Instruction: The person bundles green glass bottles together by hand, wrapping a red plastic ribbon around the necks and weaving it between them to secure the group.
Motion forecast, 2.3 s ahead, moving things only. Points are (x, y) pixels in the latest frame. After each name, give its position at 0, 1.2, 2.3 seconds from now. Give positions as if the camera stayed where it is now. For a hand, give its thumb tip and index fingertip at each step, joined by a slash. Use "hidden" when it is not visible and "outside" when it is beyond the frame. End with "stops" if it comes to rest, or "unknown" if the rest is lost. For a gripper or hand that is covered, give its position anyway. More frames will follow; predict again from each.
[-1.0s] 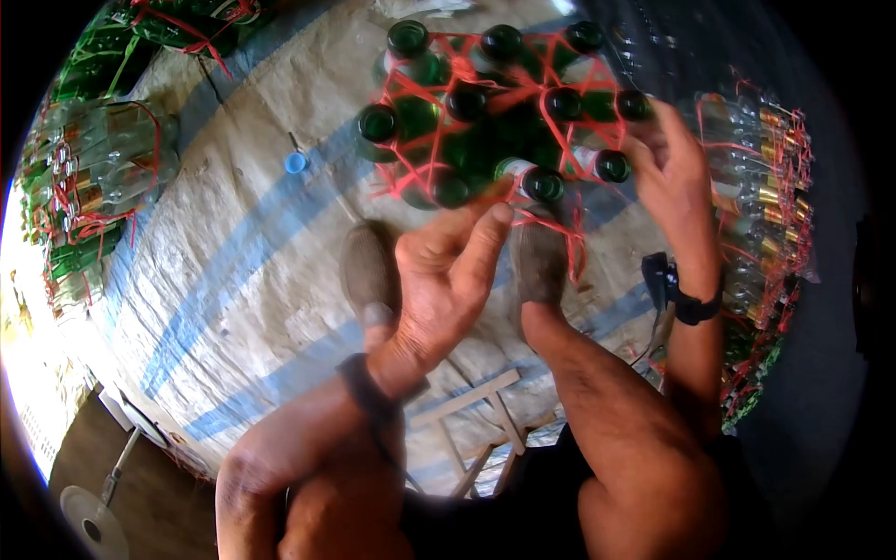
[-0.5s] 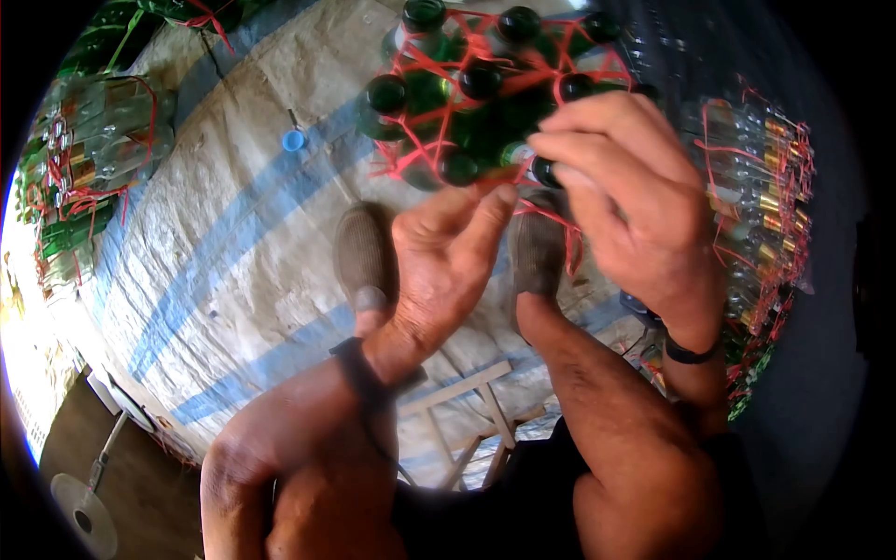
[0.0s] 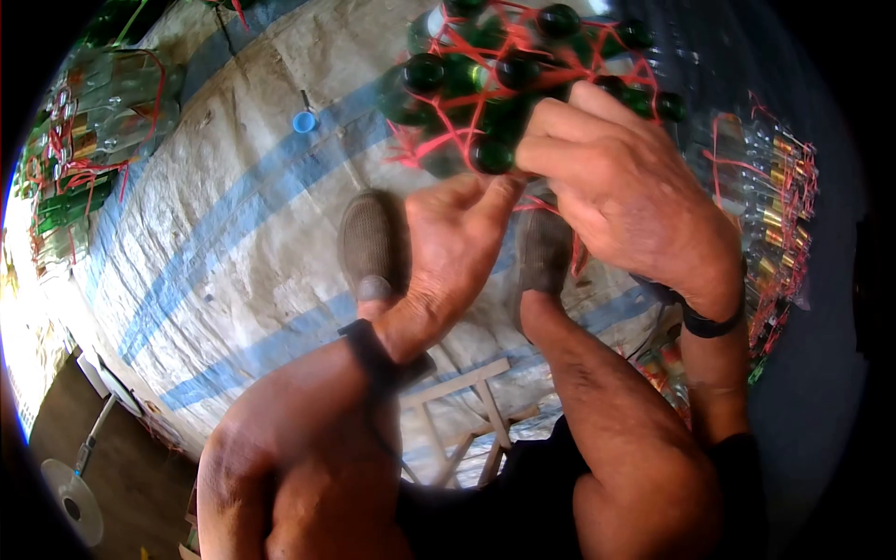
bundle of green glass bottles: (521, 81) (485, 79) (484, 87)
left hand: (506, 169)/(521, 185) (512, 161)/(521, 191) (529, 167)/(541, 176)
right hand: (576, 171)/(537, 155) (578, 152)/(562, 134) (566, 153)/(556, 135)

